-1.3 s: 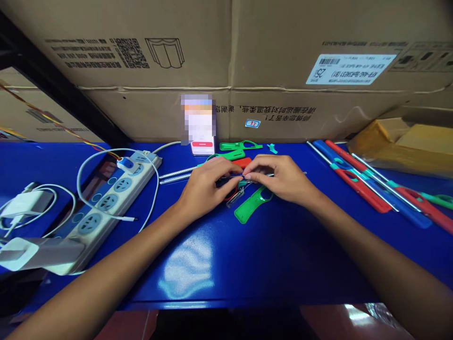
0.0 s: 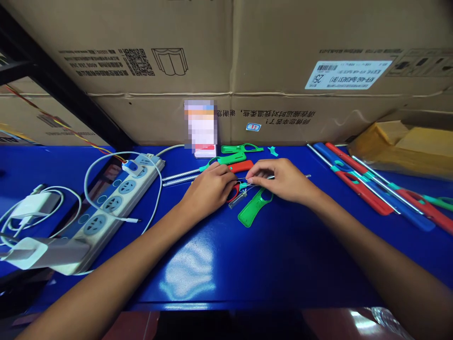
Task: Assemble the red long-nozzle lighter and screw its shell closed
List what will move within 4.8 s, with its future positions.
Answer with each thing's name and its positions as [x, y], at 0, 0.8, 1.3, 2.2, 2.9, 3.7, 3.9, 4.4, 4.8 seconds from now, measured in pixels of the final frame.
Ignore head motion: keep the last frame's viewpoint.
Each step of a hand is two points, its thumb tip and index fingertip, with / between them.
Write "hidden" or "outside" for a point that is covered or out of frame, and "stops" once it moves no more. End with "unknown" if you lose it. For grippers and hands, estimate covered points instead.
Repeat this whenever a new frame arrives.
red lighter body: [231, 196] [219, 208] stops
thin white lighter wire: [248, 184] [243, 177] [244, 178] stops

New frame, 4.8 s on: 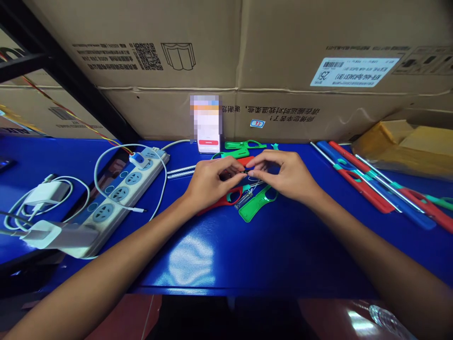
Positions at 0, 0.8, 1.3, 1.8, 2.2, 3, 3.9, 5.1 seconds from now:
long metal lighter nozzle: hidden hidden hidden hidden hidden hidden [278, 177] [289, 177]
left hand: [247, 176]/[244, 175] [249, 177]/[246, 176] [250, 176]/[244, 175] [249, 176]/[246, 174] [247, 174]/[244, 173] [247, 172]/[244, 172] [240, 172]/[239, 173] [237, 177]/[237, 178]
right hand: [248, 172]/[247, 170] [249, 173]/[248, 167] [246, 173]/[250, 166] [245, 179]/[250, 174] [250, 177]/[248, 173] [251, 176]/[251, 177] [245, 175]/[239, 171] [268, 175]/[264, 175]

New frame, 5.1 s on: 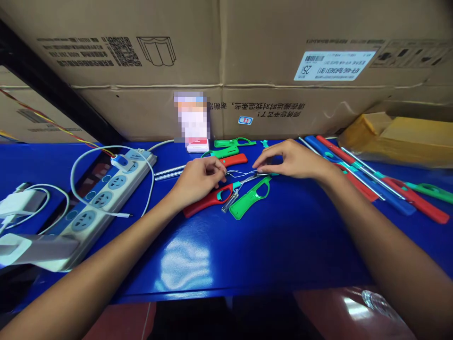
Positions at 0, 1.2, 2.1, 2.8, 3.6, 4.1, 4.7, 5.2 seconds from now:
red lighter body: [210, 199] [227, 201] hidden hidden hidden [226, 202] [225, 204] [212, 204]
thin white lighter wire: [239, 173] [248, 177] [252, 179] [253, 178] [252, 178] [248, 179] [247, 181] [243, 181]
left hand: [226, 175]/[226, 176] [247, 173]/[249, 175] [247, 176]/[249, 180] [246, 177]/[248, 180] [246, 178]/[254, 178] [238, 181]/[240, 182] [244, 179]/[245, 183] [240, 176]/[245, 175]
right hand: [257, 171]/[253, 171] [255, 175]/[250, 168] [265, 179]/[262, 179] [262, 178]/[260, 178] [259, 178]/[256, 179] [260, 178]/[256, 179] [255, 181]/[252, 181] [255, 180]/[245, 179]

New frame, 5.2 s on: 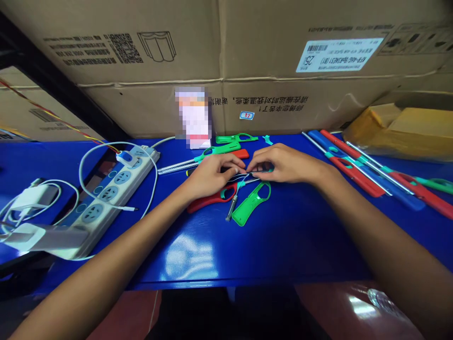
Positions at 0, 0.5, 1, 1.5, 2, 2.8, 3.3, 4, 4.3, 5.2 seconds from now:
long metal lighter nozzle: [279, 169] [279, 170] [278, 169] [278, 168] [278, 169] [276, 171] [276, 171] [275, 172] [273, 172] [270, 175]
thin white lighter wire: [244, 176] [242, 176] [240, 177] [240, 176] [240, 174] [240, 175] [240, 174] [239, 174] [235, 171] [232, 172]
left hand: [241, 171]/[246, 170] [233, 172]/[241, 175] [223, 176]/[234, 175] [224, 178]/[233, 176] [234, 175]/[235, 178] [231, 175]/[231, 178] [233, 172]/[232, 176] [237, 178]/[227, 180] [222, 177]/[228, 174] [231, 174]/[230, 176]
right hand: [256, 175]/[246, 175] [256, 176]/[247, 178] [257, 176]/[248, 178] [257, 176]/[249, 178] [257, 175]/[246, 176] [253, 176]/[244, 176] [252, 175]/[244, 176] [248, 174]/[245, 176] [243, 173]/[240, 171] [238, 173]/[238, 175]

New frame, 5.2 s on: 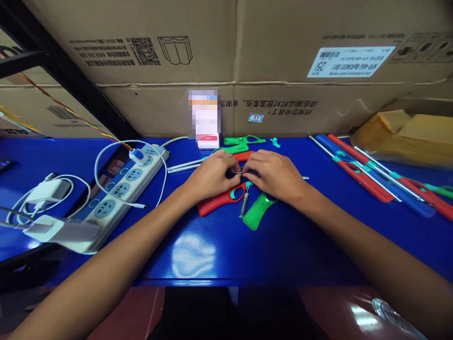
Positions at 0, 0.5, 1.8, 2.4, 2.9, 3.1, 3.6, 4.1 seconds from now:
long metal lighter nozzle: [279, 177] [284, 176] [292, 178] stops
right hand: [246, 174]/[247, 175] [255, 173]/[250, 171] stops

